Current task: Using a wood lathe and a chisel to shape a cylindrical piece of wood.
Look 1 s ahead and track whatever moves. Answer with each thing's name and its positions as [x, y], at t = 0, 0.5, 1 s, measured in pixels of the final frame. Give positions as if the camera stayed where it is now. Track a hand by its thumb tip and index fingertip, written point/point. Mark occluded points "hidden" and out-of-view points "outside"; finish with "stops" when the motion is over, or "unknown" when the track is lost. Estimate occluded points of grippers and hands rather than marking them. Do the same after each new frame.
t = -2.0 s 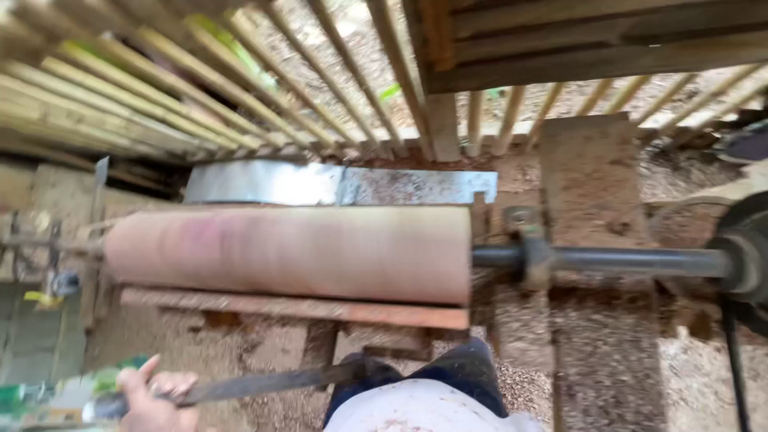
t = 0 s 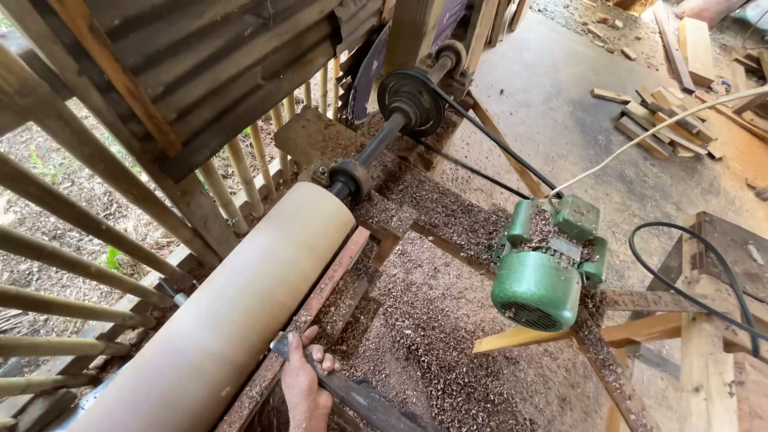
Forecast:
long dark woodturning chisel: [354, 394] [384, 415] [399, 426]

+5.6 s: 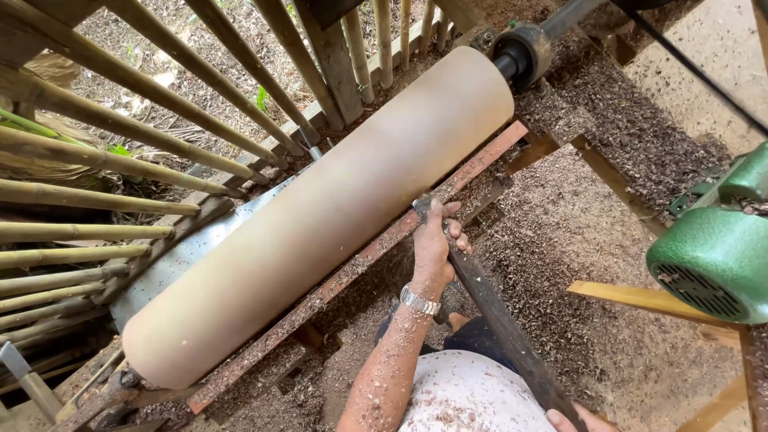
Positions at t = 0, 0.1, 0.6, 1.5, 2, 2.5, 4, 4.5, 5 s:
long dark woodturning chisel: [498, 317] [497, 316] [492, 319] [486, 323] [482, 324] [484, 325] [506, 312] [502, 311] [498, 311]
left hand: [433, 202]/[459, 208] [432, 202]/[458, 208] [429, 205]/[455, 211] [420, 209]/[448, 215] [416, 212]/[444, 218] [421, 212]/[448, 217] [456, 183]/[480, 191] [453, 183]/[477, 193] [447, 186]/[472, 196]
right hand: [552, 411]/[551, 395] [551, 410]/[551, 397] [549, 411]/[553, 401] [546, 416]/[552, 407] [544, 419]/[547, 405] [549, 421]/[549, 407] [551, 412]/[555, 411] [546, 413]/[547, 407] [543, 415]/[544, 411]

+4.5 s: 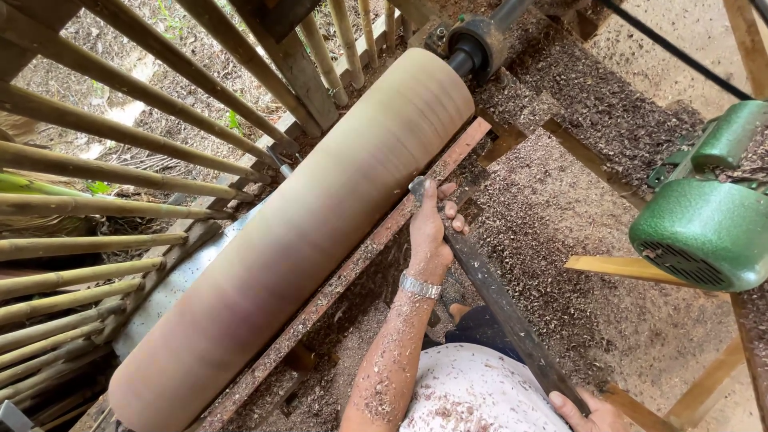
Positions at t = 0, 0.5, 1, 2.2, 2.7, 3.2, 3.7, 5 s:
long dark woodturning chisel: [499, 301] [495, 302] [492, 304] [487, 306] [486, 307] [482, 307] [481, 312] [508, 297]
left hand: [428, 183]/[454, 189] [422, 186]/[449, 193] [419, 189]/[446, 194] [413, 194]/[441, 198] [412, 195]/[439, 199] [411, 196]/[438, 199] [407, 201]/[434, 203] [449, 176]/[476, 180]
right hand: [558, 394]/[560, 387] [556, 397]/[557, 392] [553, 398]/[553, 393] [550, 401]/[550, 398] [548, 402]/[548, 397] [546, 401]/[546, 398] [548, 403]/[552, 392] [563, 407]/[565, 396]

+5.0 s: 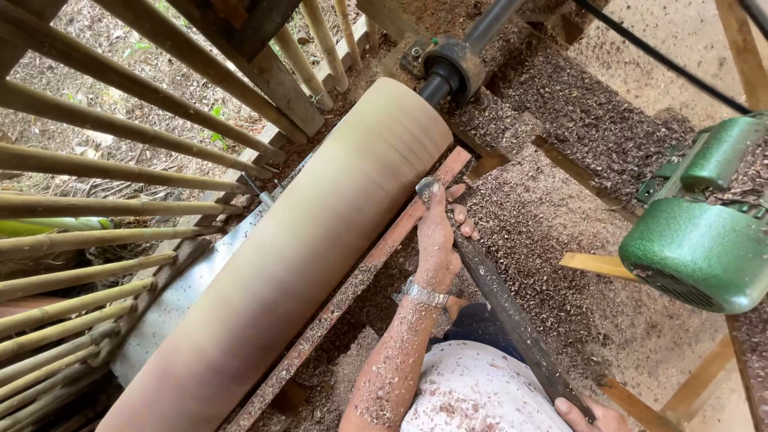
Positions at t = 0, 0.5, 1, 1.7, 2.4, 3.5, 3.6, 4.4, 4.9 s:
long dark woodturning chisel: [503, 301] [501, 304] [498, 309] [493, 310] [489, 311] [486, 314] [487, 314] [483, 317] [483, 320]
left hand: [435, 189]/[463, 191] [433, 191]/[460, 194] [426, 196]/[455, 199] [424, 198]/[452, 201] [419, 200]/[448, 202] [414, 204]/[444, 209] [415, 205]/[443, 208] [415, 211]/[441, 214] [415, 213]/[443, 214]
right hand: [562, 403]/[564, 391] [562, 406]/[565, 398] [560, 407]/[561, 400] [555, 408]/[557, 402] [552, 408]/[552, 406] [546, 410]/[546, 409] [546, 410]/[547, 409] [543, 417]/[549, 417] [542, 417]/[549, 425]

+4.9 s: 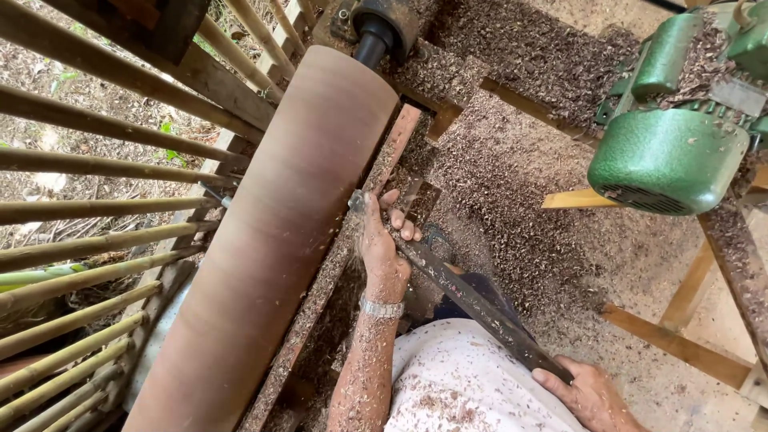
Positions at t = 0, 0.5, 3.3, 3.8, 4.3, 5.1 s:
long dark woodturning chisel: [460, 290] [460, 295] [479, 256] [474, 260] [485, 254] [494, 247]
left hand: [367, 199]/[396, 195] [360, 206]/[389, 202] [389, 165]/[417, 164] [387, 172]/[416, 171] [402, 155]/[430, 155] [400, 138]/[428, 137]

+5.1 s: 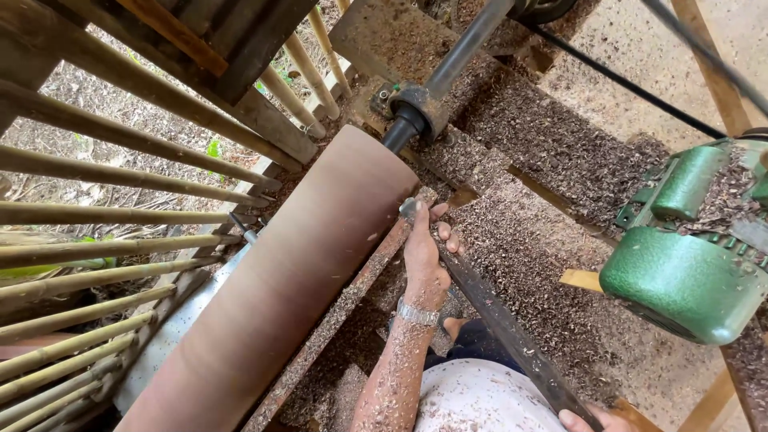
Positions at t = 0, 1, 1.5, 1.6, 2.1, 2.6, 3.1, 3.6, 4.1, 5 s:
left hand: [418, 206]/[445, 209] [407, 220]/[435, 221] [412, 215]/[437, 215] [413, 214]/[438, 213] [420, 202]/[446, 204] [425, 194]/[451, 197] [430, 189]/[456, 195] [427, 188]/[450, 197] stops

